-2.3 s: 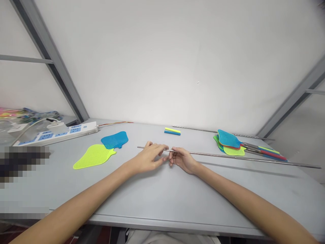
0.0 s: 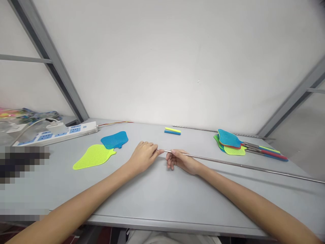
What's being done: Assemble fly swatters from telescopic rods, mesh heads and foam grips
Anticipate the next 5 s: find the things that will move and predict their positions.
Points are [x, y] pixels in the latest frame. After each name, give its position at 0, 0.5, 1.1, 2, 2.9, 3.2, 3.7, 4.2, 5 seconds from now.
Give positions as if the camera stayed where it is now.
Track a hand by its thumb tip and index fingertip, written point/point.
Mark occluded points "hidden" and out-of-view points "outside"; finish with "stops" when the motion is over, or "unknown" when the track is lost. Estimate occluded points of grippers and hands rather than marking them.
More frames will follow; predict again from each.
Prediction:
silver telescopic rod: [232, 163] [232, 165] [231, 167] [232, 164] [233, 171] [233, 170] [233, 171] stops
left hand: [163, 150]/[155, 156] [163, 151]/[155, 156] [164, 152]/[155, 157] [165, 152]/[156, 158] [165, 153]/[155, 157] [164, 151]/[154, 157] [164, 152]/[154, 159] [164, 152]/[155, 159] [166, 152]/[163, 155]
right hand: [174, 150]/[167, 160] [173, 151]/[167, 161] [172, 152]/[167, 162] [172, 152]/[167, 163] [172, 151]/[166, 164] [174, 149]/[166, 163] [173, 149]/[163, 165] [173, 150]/[163, 166] [171, 150]/[165, 164]

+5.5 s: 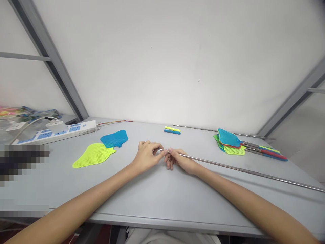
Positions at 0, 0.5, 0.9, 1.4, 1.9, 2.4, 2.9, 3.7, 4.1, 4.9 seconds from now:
left hand: [167, 151]/[163, 153] [167, 151]/[165, 152] [167, 152]/[164, 152] [165, 152]/[160, 155] [164, 152]/[159, 158] [165, 152]/[160, 159] [166, 153]/[163, 157] [166, 147]/[168, 150] [165, 146]/[167, 151] [164, 147]/[167, 147]
right hand: [171, 149]/[165, 162] [172, 148]/[166, 162] [172, 148]/[165, 162] [173, 149]/[164, 164] [173, 149]/[164, 166] [171, 151]/[164, 167] [171, 150]/[164, 166] [173, 147]/[166, 163] [172, 147]/[166, 162] [174, 147]/[170, 157]

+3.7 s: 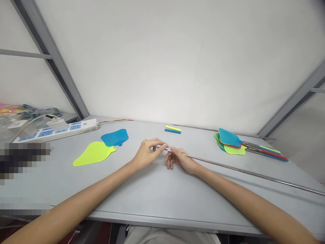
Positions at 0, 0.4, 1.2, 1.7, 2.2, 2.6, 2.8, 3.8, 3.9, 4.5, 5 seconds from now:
silver telescopic rod: [233, 168] [233, 169] [232, 166] [230, 170] [230, 161] [231, 161] [231, 155] [236, 163] stops
left hand: [166, 146]/[168, 149] [166, 145]/[168, 150] [164, 146]/[167, 146] [158, 139]/[155, 139] [156, 143]/[152, 146] [156, 143]/[155, 146] [155, 147]/[153, 153] [151, 156]/[155, 161] stops
right hand: [173, 147]/[166, 162] [173, 147]/[166, 161] [174, 146]/[170, 156] [178, 144]/[175, 154] [177, 145]/[175, 155] [178, 145]/[174, 154] [177, 145]/[174, 156] [175, 150]/[173, 165] stops

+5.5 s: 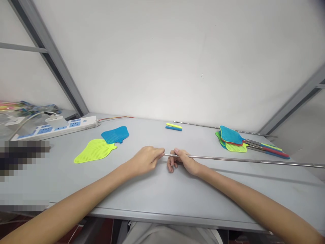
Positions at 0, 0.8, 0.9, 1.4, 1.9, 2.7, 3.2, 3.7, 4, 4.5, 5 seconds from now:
silver telescopic rod: [240, 160] [239, 159] [238, 155] [239, 155] [238, 155] [240, 166] [240, 161] [241, 163] [243, 163] [243, 153] [238, 156]
left hand: [156, 156]/[158, 161] [159, 157]/[160, 163] [161, 157]/[161, 163] [167, 151]/[162, 157] [167, 151]/[161, 159] [166, 150]/[162, 159] [166, 157]/[163, 164] [167, 160]/[164, 167] [168, 161]/[168, 170] [171, 162]/[171, 172] [170, 156]/[168, 163]
right hand: [175, 149]/[174, 165] [175, 149]/[172, 167] [175, 148]/[172, 165] [174, 146]/[173, 160] [173, 146]/[172, 161] [170, 151]/[171, 164] [170, 153]/[175, 170] [170, 154]/[174, 175] [170, 156]/[173, 179] [169, 156]/[176, 179] [170, 151]/[175, 171]

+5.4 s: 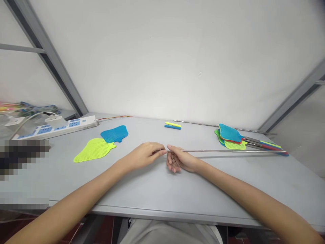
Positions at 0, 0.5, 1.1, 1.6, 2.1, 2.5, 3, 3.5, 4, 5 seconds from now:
silver telescopic rod: [216, 151] [217, 156] [237, 162] [240, 162] [241, 161] [241, 162] [240, 171] [241, 176] [234, 174] [233, 160]
left hand: [166, 152]/[163, 158] [159, 148]/[154, 151] [160, 154]/[153, 161] [165, 157]/[155, 165] unknown
right hand: [170, 145]/[171, 162] [170, 144]/[169, 160] [170, 149]/[176, 167] [169, 154]/[177, 172] [169, 154]/[178, 174] [168, 155]/[176, 175] [168, 153]/[169, 174] [168, 152]/[172, 165] [179, 144]/[179, 161] [174, 146]/[180, 160]

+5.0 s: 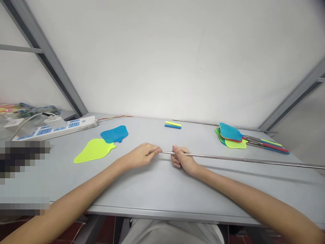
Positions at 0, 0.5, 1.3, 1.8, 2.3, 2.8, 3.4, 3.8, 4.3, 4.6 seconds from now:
silver telescopic rod: [234, 159] [234, 158] [229, 162] [226, 158] [233, 172] [233, 175] [229, 170] [230, 167] [230, 156] [222, 147]
left hand: [161, 152]/[152, 158] [163, 151]/[153, 159] [160, 144]/[153, 152] [159, 143]/[150, 150] [160, 146]/[152, 154] [159, 145]/[152, 153] [166, 154]/[167, 155] [163, 152]/[164, 156] [158, 146]/[155, 151] [155, 144]/[151, 150]
right hand: [174, 146]/[180, 160] [173, 146]/[179, 161] [175, 143]/[175, 158] [175, 142]/[174, 157] [173, 147]/[174, 162] [172, 146]/[169, 162] [170, 147]/[168, 164] [170, 147]/[170, 161] [176, 141]/[175, 154] [185, 135]/[179, 152]

